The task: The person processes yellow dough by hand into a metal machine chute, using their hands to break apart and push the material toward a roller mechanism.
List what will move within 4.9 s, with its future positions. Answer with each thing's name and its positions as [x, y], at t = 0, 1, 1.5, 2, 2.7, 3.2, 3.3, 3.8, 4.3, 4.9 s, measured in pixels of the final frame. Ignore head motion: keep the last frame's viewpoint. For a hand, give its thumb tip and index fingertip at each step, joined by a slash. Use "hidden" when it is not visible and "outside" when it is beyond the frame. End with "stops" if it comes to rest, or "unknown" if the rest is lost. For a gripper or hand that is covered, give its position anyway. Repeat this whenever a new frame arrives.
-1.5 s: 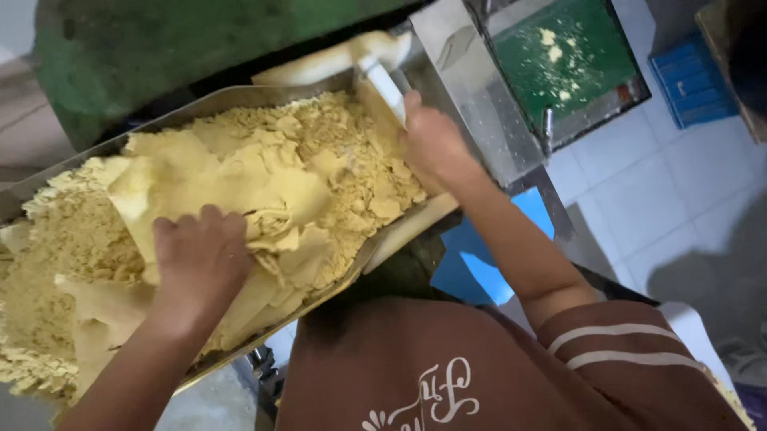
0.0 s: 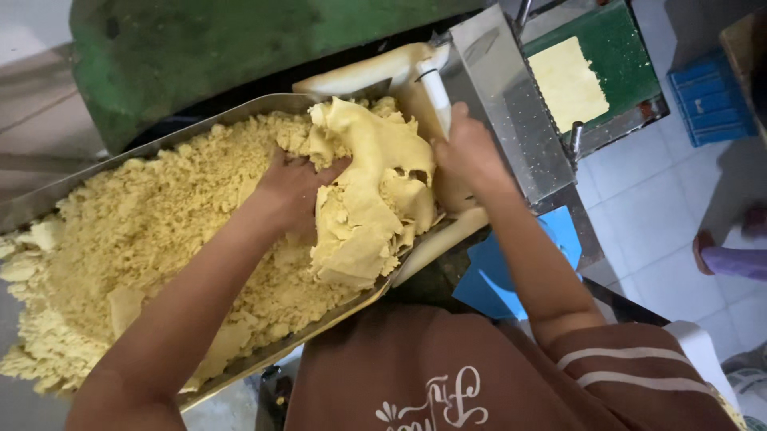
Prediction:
white-handled dough scraper: [437, 126] [425, 115] [456, 110] [445, 113] [433, 112] [449, 120] [440, 112] [421, 117] [431, 106] [449, 117]
pile of crumbly yellow dough: [174, 227] [174, 227] [174, 227] [174, 227] [203, 261] [226, 250] [236, 236] [236, 249] [233, 246] [234, 231]
large torn dough sheet: [369, 192] [375, 193] [392, 180] [396, 184] [361, 214] [385, 205] [385, 202] [384, 202] [391, 208] [397, 206]
left hand: [332, 228]/[346, 160] [342, 275]/[332, 206] [413, 242]/[395, 161] [430, 227]/[412, 168] [327, 291]/[285, 197] [339, 240]/[338, 190] [335, 220]/[334, 193] [341, 229]/[349, 183] [338, 172]/[359, 159] [381, 151]/[372, 145]
right hand: [427, 149]/[449, 129] [445, 141]/[441, 113] [469, 131]/[467, 96] [472, 134]/[461, 100] [452, 135]/[452, 114] [456, 132]/[462, 113] [456, 126]/[453, 117] [429, 142]/[433, 121] [445, 141]/[452, 108] [451, 133]/[458, 118]

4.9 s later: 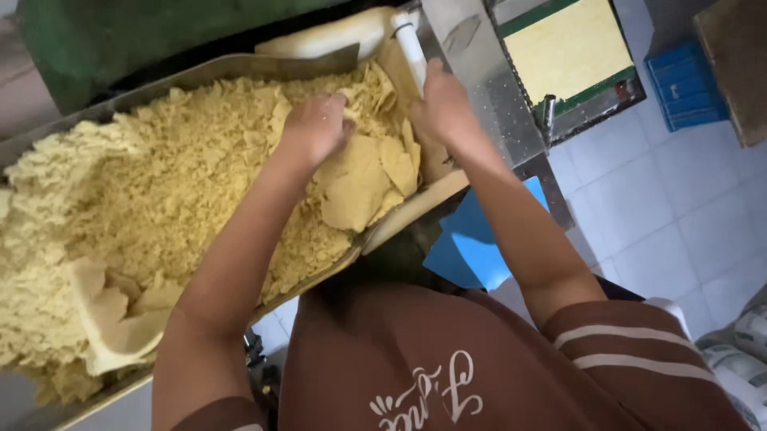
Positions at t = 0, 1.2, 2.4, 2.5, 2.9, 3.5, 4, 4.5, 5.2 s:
white-handled dough scraper: [415, 86] [422, 83] [378, 78] [375, 80] [399, 82] [414, 80] [385, 91] [398, 106] [394, 103]
pile of crumbly yellow dough: [192, 198] [168, 208] [185, 195] [186, 193] [175, 219] [190, 215] [177, 220] [179, 217] [189, 211]
large torn dough sheet: [366, 177] [354, 173] [385, 137] [386, 142] [384, 143] [384, 143] [399, 160] [402, 173] hidden
left hand: [349, 122]/[340, 117] [273, 228]/[261, 161] [340, 182]/[337, 164] [347, 183]/[344, 149] [146, 170]/[169, 203] [258, 149]/[223, 136] [321, 200]/[323, 135] [311, 279]/[300, 202] [348, 214]/[322, 171]
right hand: [418, 102]/[424, 87] [431, 97]/[441, 33] [405, 110]/[401, 70] [397, 105]/[396, 72] [412, 94]/[413, 67] [420, 89]/[440, 21] [395, 116]/[407, 88] [403, 112]/[407, 87] [391, 110]/[397, 85]

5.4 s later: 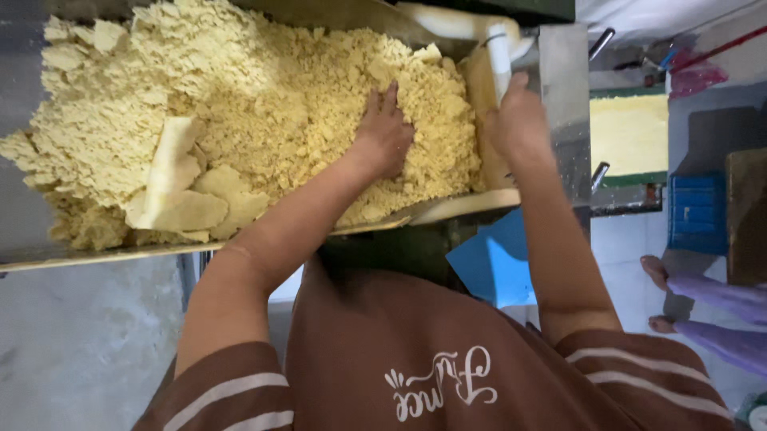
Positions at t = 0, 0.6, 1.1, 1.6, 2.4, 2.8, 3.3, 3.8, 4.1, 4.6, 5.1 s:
white-handled dough scraper: [491, 98] [509, 93] [458, 92] [499, 102] [483, 97] [470, 85] [479, 87] [499, 102] [487, 95] [488, 106] [490, 104]
pile of crumbly yellow dough: [264, 120] [262, 111] [273, 125] [266, 122] [271, 115] [270, 117] [258, 123] [262, 135] [262, 144] [262, 125] [264, 126]
left hand: [399, 159]/[399, 139] [346, 181]/[386, 173] [253, 81]/[189, 21] [369, 138]/[348, 91] [346, 224]/[375, 151] [387, 195]/[399, 129] [396, 143]/[402, 139] [233, 189]/[228, 99] [274, 167]/[251, 108] [372, 154]/[383, 93] [402, 144]/[404, 134]
right hand: [494, 110]/[518, 82] [509, 98]/[526, 80] [462, 117]/[466, 104] [501, 111]/[521, 89] [482, 115]/[507, 86] [484, 104]/[489, 85] [483, 117]/[487, 96] [494, 117]/[518, 94] [474, 113]/[496, 99] [478, 119]/[506, 96] [485, 115]/[507, 88]

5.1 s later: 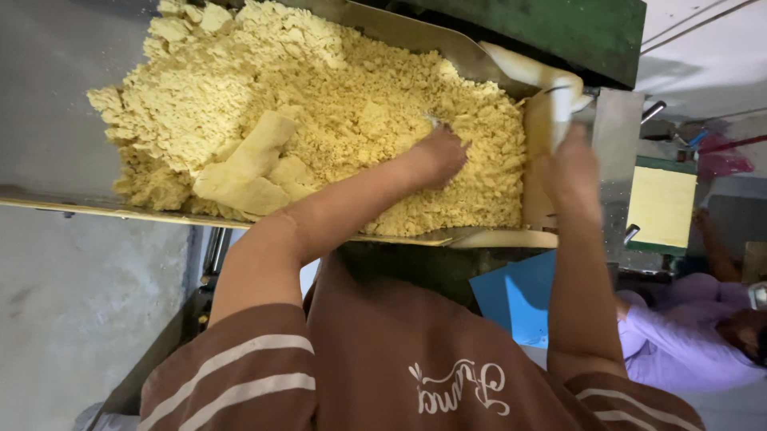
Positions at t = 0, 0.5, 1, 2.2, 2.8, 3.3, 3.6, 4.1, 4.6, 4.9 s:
white-handled dough scraper: [549, 150] [536, 139] [564, 149] [523, 142] [520, 142] [511, 144] [512, 139] [500, 132] [497, 127] [502, 134]
pile of crumbly yellow dough: [324, 126] [320, 118] [329, 133] [319, 142] [316, 127] [314, 128] [315, 133] [327, 128] [317, 122] [312, 121]
left hand: [448, 169]/[451, 160] [413, 132]/[408, 134] [385, 94]/[366, 34] [276, 197]/[318, 136] [378, 175]/[379, 149] [390, 167]/[396, 156] [274, 70]/[215, 36] [323, 81]/[282, 22] [388, 151]/[405, 107] [403, 193]/[440, 159]
right hand: [543, 159]/[568, 138] [543, 127]/[559, 143] [563, 152]/[582, 141] [514, 157]/[539, 142] [511, 155]/[542, 132] [506, 158]/[527, 137] [512, 152]/[529, 128] [503, 144]/[519, 126] [497, 154]/[516, 135] [502, 169]/[516, 144]

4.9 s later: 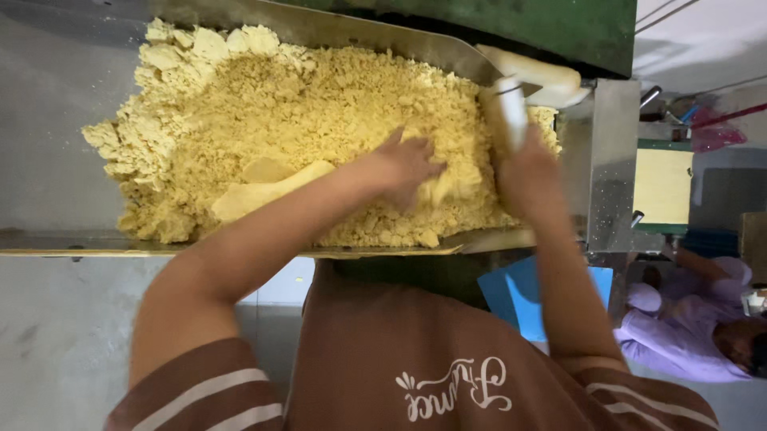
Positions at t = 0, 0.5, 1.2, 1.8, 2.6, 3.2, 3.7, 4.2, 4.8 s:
white-handled dough scraper: [506, 138] [534, 134] [534, 137] [573, 143] [561, 150] [597, 148] [549, 139] [553, 147] [576, 150]
small folded dough sheet: [270, 192] [270, 192] [270, 192] [270, 192] [352, 182] [354, 187] [333, 192] [344, 193] [390, 187]
left hand: [410, 205]/[444, 167] [395, 237]/[413, 160] [433, 191]/[444, 153] [306, 203]/[299, 153] [406, 181]/[398, 165] [448, 175]/[451, 180] [270, 179]/[287, 133] [286, 164]/[284, 163] [363, 144]/[354, 150]
right hand: [508, 173]/[521, 147] [518, 161]/[555, 132] [534, 155]/[559, 128] [566, 149]/[598, 127] [559, 157]/[583, 134] [595, 155]/[625, 137] [540, 153]/[576, 128] [548, 152]/[565, 139] [575, 152]/[598, 142]

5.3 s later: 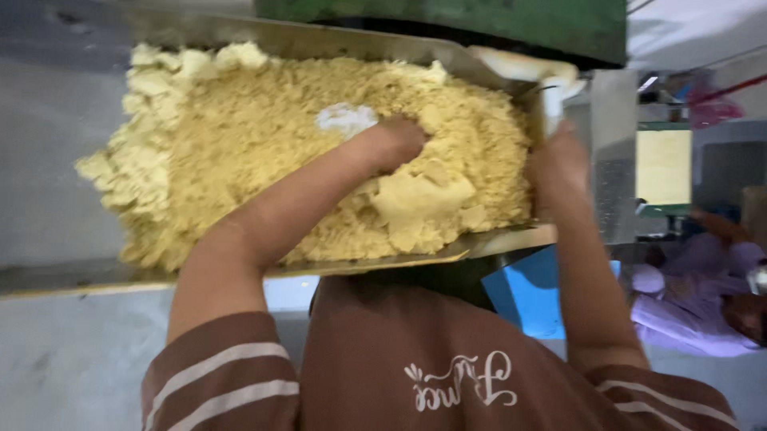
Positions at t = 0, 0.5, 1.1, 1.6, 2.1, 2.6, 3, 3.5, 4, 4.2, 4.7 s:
white-handled dough scraper: [546, 134] [541, 143] [558, 144] [542, 136] [537, 139] [556, 144] [536, 138] [555, 145] [574, 146] [580, 140] [538, 133]
pile of crumbly yellow dough: [312, 162] [301, 172] [309, 177] [314, 172] [319, 177] [321, 179] [312, 171] [310, 167] stops
small folded dough sheet: [419, 204] [395, 203] [395, 203] [395, 203] [395, 203] [395, 203] [428, 188] [456, 185] [475, 188] [473, 187] [457, 207]
left hand: [407, 149]/[407, 155] [173, 75]/[160, 69] [366, 101]/[354, 99] [407, 134]/[408, 95] [274, 159]/[286, 155] [281, 261]/[287, 174] [376, 209]/[353, 191] [398, 206]/[386, 185] [418, 209]/[400, 197] [414, 195]/[402, 189] [415, 173]/[417, 173]
right hand: [545, 154]/[569, 137] [534, 148]/[556, 131] [555, 148]/[577, 133] [531, 156]/[556, 145] [533, 155]/[561, 128] [554, 151]/[582, 127] [525, 160]/[554, 138] [547, 152]/[572, 133] [571, 152]/[606, 127] [579, 148]/[605, 126] [548, 162]/[567, 136]

